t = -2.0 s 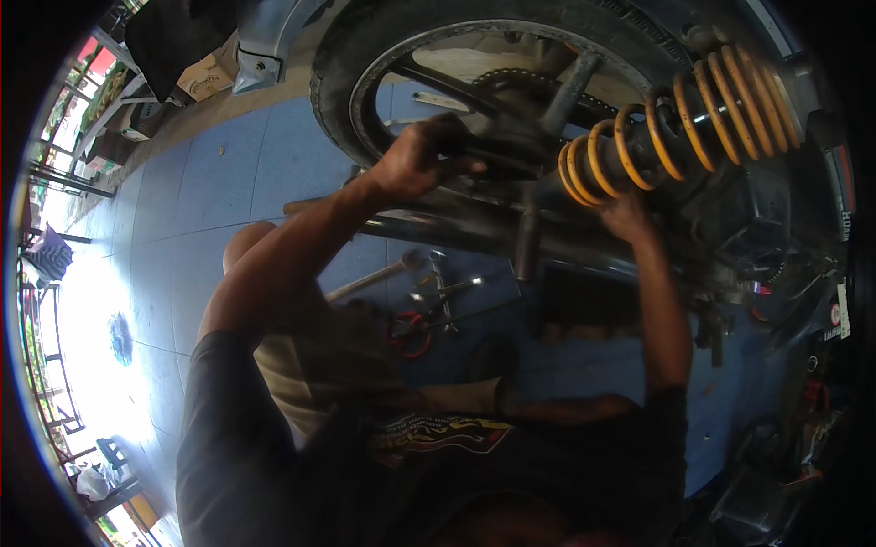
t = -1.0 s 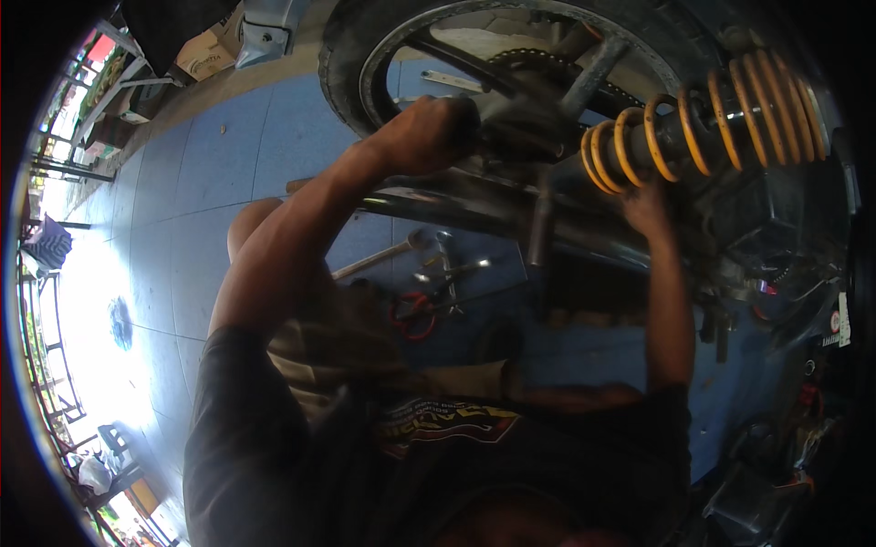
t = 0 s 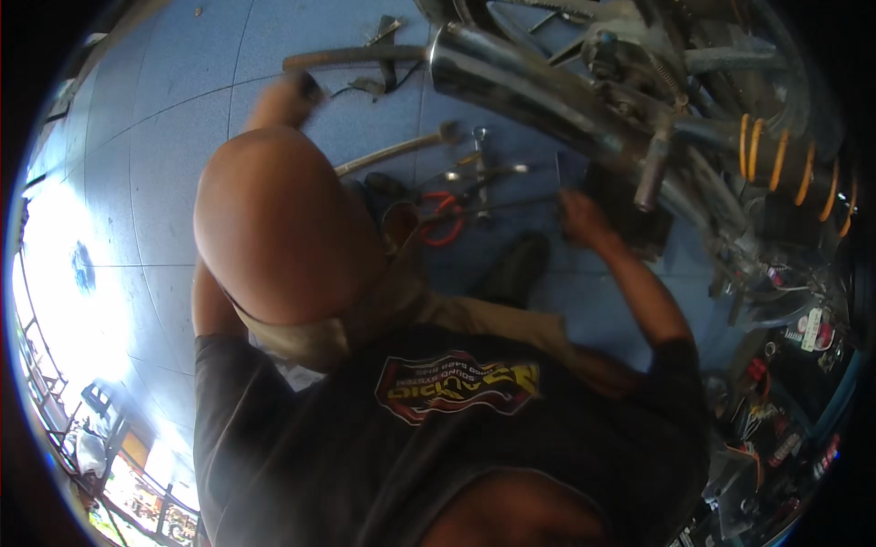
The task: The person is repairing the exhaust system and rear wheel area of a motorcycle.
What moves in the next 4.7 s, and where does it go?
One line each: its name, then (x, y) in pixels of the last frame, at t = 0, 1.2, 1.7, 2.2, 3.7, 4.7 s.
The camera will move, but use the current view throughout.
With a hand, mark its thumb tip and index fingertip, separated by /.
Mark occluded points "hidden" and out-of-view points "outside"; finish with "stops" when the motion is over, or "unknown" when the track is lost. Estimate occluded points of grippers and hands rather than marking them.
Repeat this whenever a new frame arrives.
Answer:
dark grey rag: (308, 88) hidden (444, 195) (478, 211) (472, 207) (472, 207)
wooden-handled hammer: (349, 56) (349, 56) (349, 56) (349, 56) (349, 56) (380, 92)
left hand: (333, 93)/(323, 86) (410, 80)/(427, 58) (434, 184)/(443, 158) (435, 223)/(446, 188) outside (306, 9)/(301, 24)
right hand: (564, 212)/(566, 203) (560, 236)/(574, 220) (524, 388)/(551, 369) (509, 352)/(525, 332) (355, 284)/(374, 272) (384, 88)/(410, 81)

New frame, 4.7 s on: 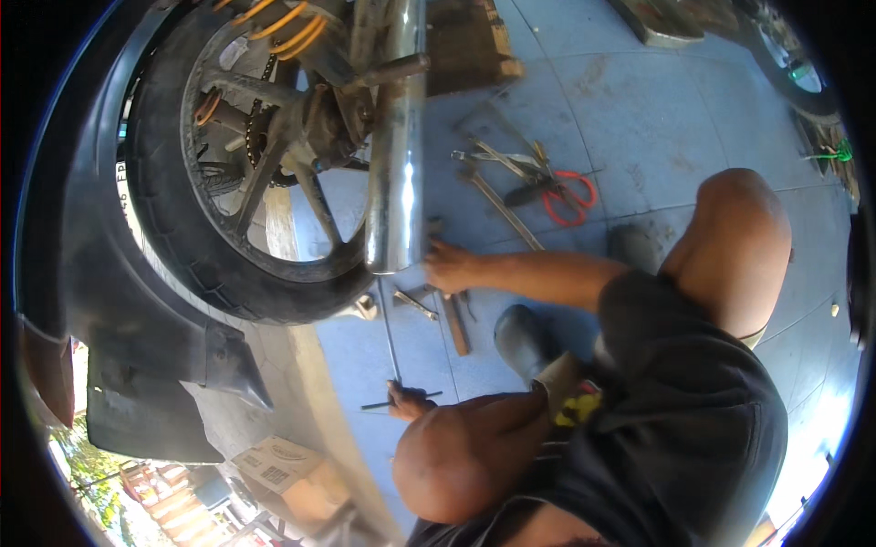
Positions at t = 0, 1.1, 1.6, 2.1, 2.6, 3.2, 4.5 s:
T-handle socket wrench: (391, 356) (405, 289) (406, 266) (417, 265) (425, 271) (421, 284) (417, 307)
wooden-handled hammer: (450, 304) (460, 264) stops
left hand: (392, 383)/(406, 383) (397, 295)/(408, 299) (393, 277)/(409, 279) (410, 271)/(431, 277) (415, 267)/(432, 280) (436, 303)/(411, 293) (430, 319)/(418, 305)
right hand: (449, 300)/(438, 280) (397, 248)/(374, 239) (419, 239)/(415, 231) (442, 289)/(447, 284) (445, 294)/(446, 293) (420, 299)/(424, 284) (402, 294)/(404, 284)

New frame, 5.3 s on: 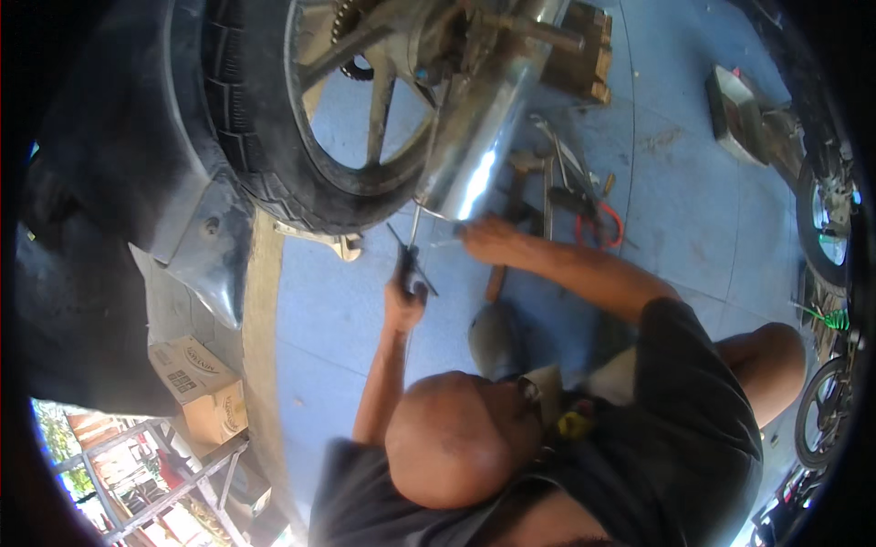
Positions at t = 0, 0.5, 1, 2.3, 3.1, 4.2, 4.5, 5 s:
T-handle socket wrench: (413, 232) (401, 221) (403, 224) (407, 237) (408, 259) (414, 218) (424, 233) (406, 231)
small silver spanner: (446, 242) (470, 32) hidden (449, 73) hidden (446, 63) stops
left hand: (419, 276)/(404, 247) (395, 270)/(391, 252) (382, 254)/(402, 254) (398, 239)/(398, 253) (398, 245)/(398, 249) (399, 239)/(419, 245) (450, 250)/(420, 267) (411, 252)/(413, 255)
right hand: (470, 243)/(472, 236) (514, 33)/(521, 24) (454, 49)/(456, 36) (477, 96)/(474, 84) (441, 109)/(444, 97) (468, 72)/(471, 68) (471, 75)/(472, 71) (468, 68)/(471, 65)

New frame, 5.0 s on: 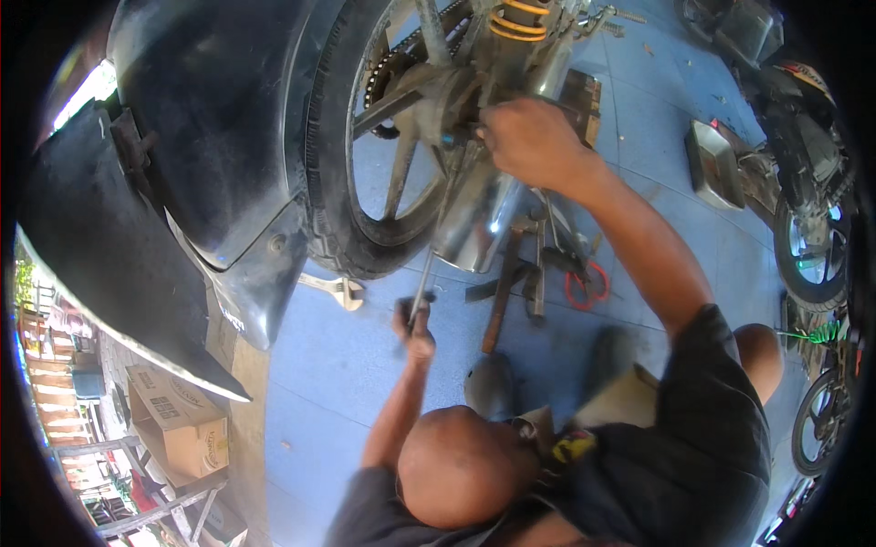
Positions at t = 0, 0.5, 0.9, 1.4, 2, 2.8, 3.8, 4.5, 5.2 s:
T-handle socket wrench: (423, 280) (438, 287) (439, 288) (438, 303) (429, 308) (455, 314) stops
small silver spanner: (480, 133) (482, 130) (486, 123) (479, 123) (491, 97) (494, 103) (483, 112) (485, 102) (484, 103)
left hand: (423, 302)/(424, 305) (425, 336)/(413, 326) (436, 299)/(443, 302) (441, 333)/(426, 329) (404, 336)/(426, 340) (455, 150)/(479, 155) (469, 162)/(477, 158) (457, 153)/(481, 143) (452, 160)/(477, 154)
right hand: (498, 138)/(500, 136) (502, 132)/(505, 128) (504, 127)/(505, 121) (494, 127)/(500, 122) (490, 101)/(499, 92) (487, 113)/(495, 100) (479, 119)/(487, 107) stops

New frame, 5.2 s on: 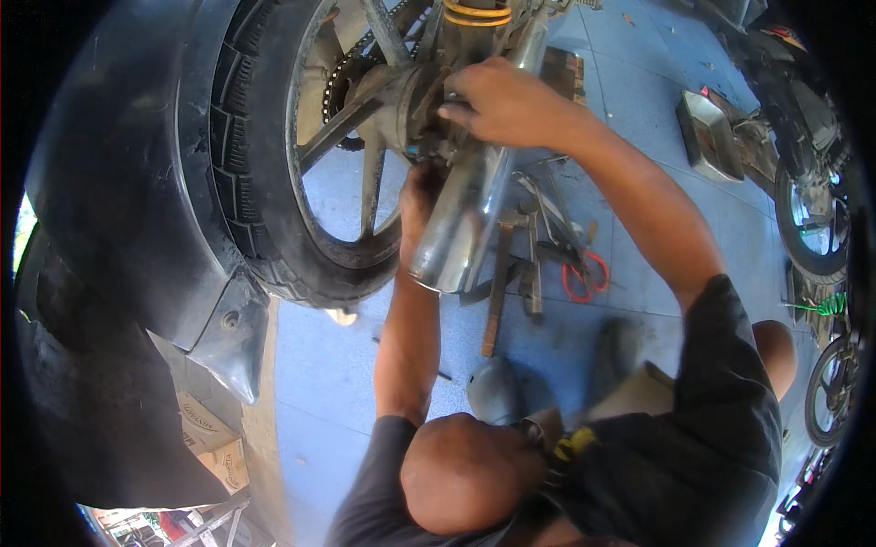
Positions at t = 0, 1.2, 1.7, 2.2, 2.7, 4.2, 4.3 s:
small silver spanner: (454, 98) (510, 271) stops
dark grey rag: (557, 253) (557, 253) (557, 253) (557, 253) (549, 251) (406, 204) (407, 201)
left hand: (428, 164)/(455, 153) (410, 153)/(451, 140) (422, 156)/(452, 141) (420, 149)/(457, 133) (427, 152)/(461, 142) unknown
right hand: (445, 115)/(458, 100) (523, 277)/(537, 276) (524, 286)/(534, 282) (523, 292)/(535, 283) (552, 264)/(558, 243) (364, 336)/(374, 307) (360, 330)/(368, 303)

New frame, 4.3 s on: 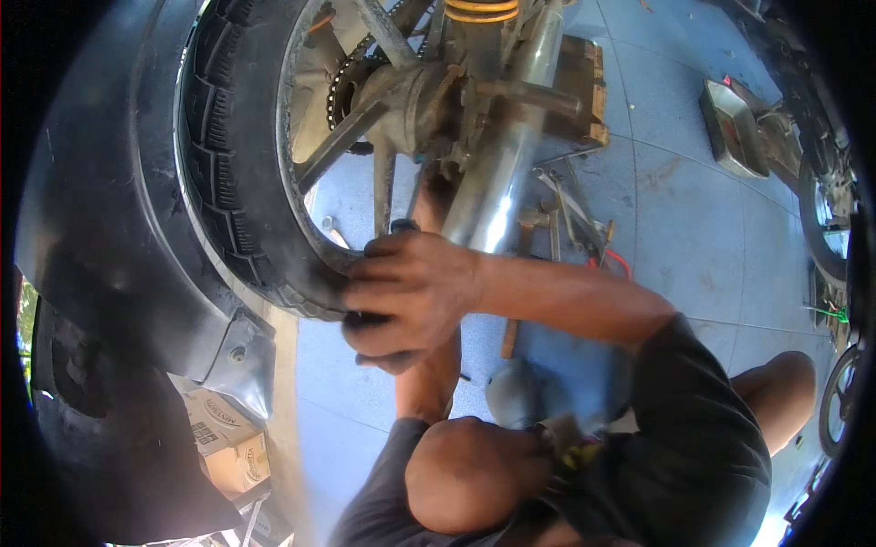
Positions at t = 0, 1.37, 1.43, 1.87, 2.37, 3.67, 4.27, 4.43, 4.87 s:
dark grey rag: (402, 230) (397, 216) (396, 210) (426, 225) hidden (372, 35) (365, 33) (354, 36) (375, 41)
right hand: (367, 351)/(373, 326) (356, 312)/(352, 283) (353, 310)/(350, 276) (409, 331)/(394, 299) (616, 306)/(564, 269) outside outside outside/(335, 11) outside/(372, 6)

